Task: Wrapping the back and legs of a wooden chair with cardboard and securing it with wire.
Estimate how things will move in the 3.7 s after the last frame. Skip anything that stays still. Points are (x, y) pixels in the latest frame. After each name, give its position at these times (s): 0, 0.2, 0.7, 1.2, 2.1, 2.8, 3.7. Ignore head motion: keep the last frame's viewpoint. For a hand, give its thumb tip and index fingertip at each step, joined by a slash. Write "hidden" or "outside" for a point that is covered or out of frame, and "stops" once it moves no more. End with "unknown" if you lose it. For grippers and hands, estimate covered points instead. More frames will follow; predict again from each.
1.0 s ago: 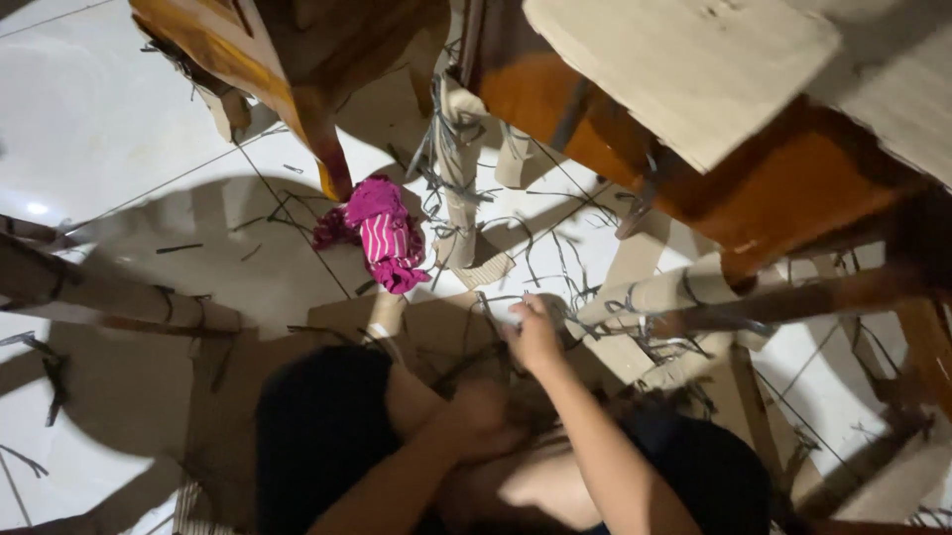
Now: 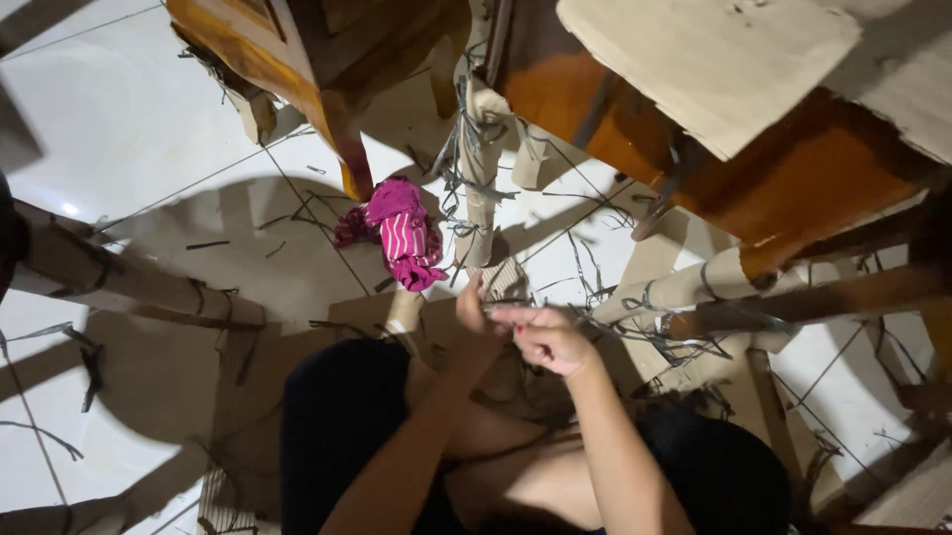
wooden chair wrapped in cardboard: (729, 126) (729, 126) (729, 126) (729, 126) (733, 135) (651, 118) (734, 137)
left hand: (518, 319)/(485, 285) (512, 327)/(515, 318) (541, 343)/(540, 361) (541, 356)/(547, 351) (520, 295)/(496, 257) (485, 232)/(472, 216) (505, 202)/(499, 186)
right hand: (518, 325)/(495, 307) (511, 350)/(491, 341) (532, 369)/(532, 337) (637, 356)/(646, 350) (603, 285)/(611, 281) (599, 292)/(608, 294) (576, 311)/(582, 317)

